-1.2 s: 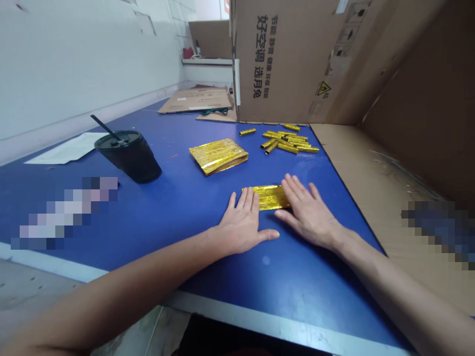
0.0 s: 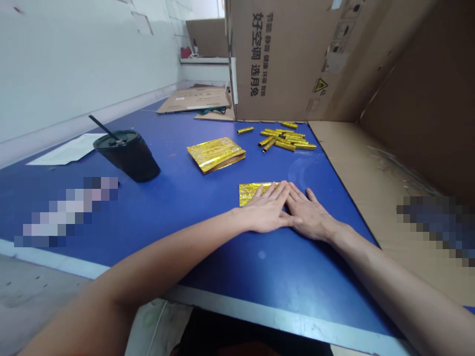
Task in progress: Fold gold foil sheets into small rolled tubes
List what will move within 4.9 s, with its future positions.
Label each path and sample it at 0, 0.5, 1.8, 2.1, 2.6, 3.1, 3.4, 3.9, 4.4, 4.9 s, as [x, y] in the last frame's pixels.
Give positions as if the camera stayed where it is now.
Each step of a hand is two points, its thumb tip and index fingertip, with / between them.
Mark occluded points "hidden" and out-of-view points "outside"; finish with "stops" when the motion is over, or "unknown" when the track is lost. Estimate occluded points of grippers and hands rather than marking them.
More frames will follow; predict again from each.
gold foil sheet with tan paper backing: [267, 196] [267, 193] [275, 203] [276, 206] [267, 199] [268, 197] [274, 199] [276, 203] [269, 202] [271, 200]
left hand: [303, 222]/[289, 187] [269, 216]/[264, 185] [257, 190]/[257, 194] [273, 210]/[275, 193] [286, 232]/[275, 193] [264, 214]/[259, 185] [267, 200]/[264, 184] [263, 224]/[265, 215] [254, 214]/[258, 215] [255, 212]/[262, 202]
right hand: [277, 213]/[276, 189] [289, 198]/[281, 192] [289, 188]/[291, 195] [288, 193]/[287, 198] [266, 219]/[267, 192] [280, 210]/[276, 189] [290, 196]/[280, 191] [292, 191]/[289, 190] [285, 203]/[286, 203] [284, 218]/[283, 210]

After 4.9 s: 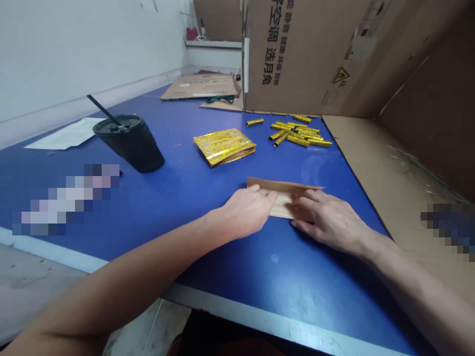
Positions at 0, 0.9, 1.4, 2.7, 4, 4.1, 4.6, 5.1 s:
gold foil sheet with tan paper backing: [284, 199] [280, 187] [276, 188] [276, 187] [283, 186] [283, 185] [287, 189] [289, 197]
left hand: [266, 210]/[273, 200] [256, 196]/[255, 198] [252, 194]/[250, 196] [250, 193]/[249, 190] [291, 219]/[282, 198] [290, 220]/[278, 194] [281, 212]/[274, 184] unknown
right hand: [296, 219]/[295, 210] [305, 198]/[306, 208] [301, 200]/[302, 205] [300, 200]/[303, 203] [267, 235]/[269, 198] [267, 235]/[269, 198] [265, 242]/[269, 206] [254, 289]/[249, 230]

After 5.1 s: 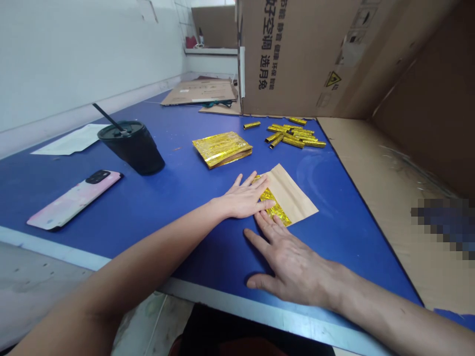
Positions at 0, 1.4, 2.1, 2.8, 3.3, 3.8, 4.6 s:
gold foil sheet with tan paper backing: [284, 196] [281, 195] [279, 201] [287, 223] [286, 223] [285, 222] [284, 211]
right hand: [250, 284]/[246, 228] [259, 249]/[262, 229] [253, 268]/[248, 240] [289, 197]/[277, 188] [285, 204]/[277, 187] [282, 209]/[280, 182] [286, 196]/[285, 185]

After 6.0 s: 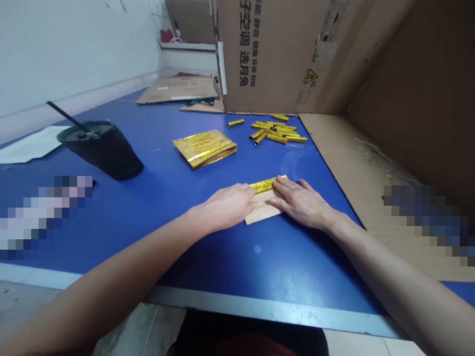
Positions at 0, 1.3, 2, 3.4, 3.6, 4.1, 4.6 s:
gold foil sheet with tan paper backing: [266, 199] [263, 191] [263, 192] [275, 212] stops
left hand: [256, 203]/[253, 201] [261, 202]/[258, 191] [250, 196]/[254, 192] [277, 238]/[270, 220] [274, 239]/[273, 220] [273, 239]/[277, 218] [278, 244]/[277, 220]
right hand: [270, 201]/[270, 186] [287, 193]/[280, 197] [282, 193]/[287, 196] [283, 192]/[280, 178] [283, 191]/[282, 178] [289, 184]/[292, 186] [284, 188]/[282, 179]

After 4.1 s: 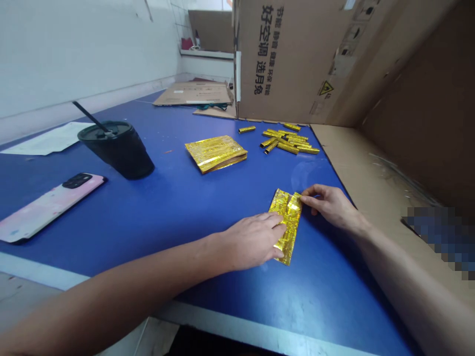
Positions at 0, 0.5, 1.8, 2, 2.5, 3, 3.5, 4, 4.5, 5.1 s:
left hand: [281, 254]/[285, 232] [285, 261]/[286, 234] [282, 265]/[287, 233] [282, 265]/[288, 233] [282, 265]/[291, 235] [282, 264]/[290, 237] [283, 264]/[291, 238] [284, 266]/[291, 239] [279, 264]/[289, 237] [277, 255]/[284, 217]
right hand: [300, 197]/[302, 199] [295, 201]/[292, 191] [297, 200]/[294, 188] [298, 201]/[295, 201] [293, 212]/[290, 195] [298, 199]/[300, 201] [293, 199]/[299, 204] [297, 199]/[299, 204] [295, 206]/[290, 205] [289, 232]/[282, 204]

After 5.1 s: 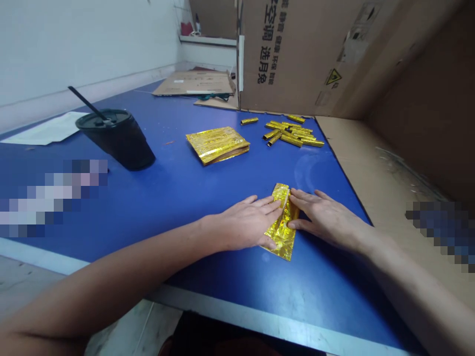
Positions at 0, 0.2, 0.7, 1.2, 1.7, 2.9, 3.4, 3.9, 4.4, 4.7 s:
left hand: [278, 246]/[286, 210] [277, 247]/[286, 212] [275, 248]/[289, 219] [274, 249]/[288, 219] [274, 248]/[289, 219] [270, 272]/[282, 231] [271, 301]/[279, 247] [265, 233]/[275, 223] [269, 271]/[275, 244] [273, 278]/[275, 244]
right hand: [291, 224]/[284, 197] [291, 224]/[283, 198] [291, 223]/[286, 197] [283, 216]/[276, 191] [289, 206]/[288, 181] [279, 222]/[274, 191] [278, 228]/[272, 191] unknown

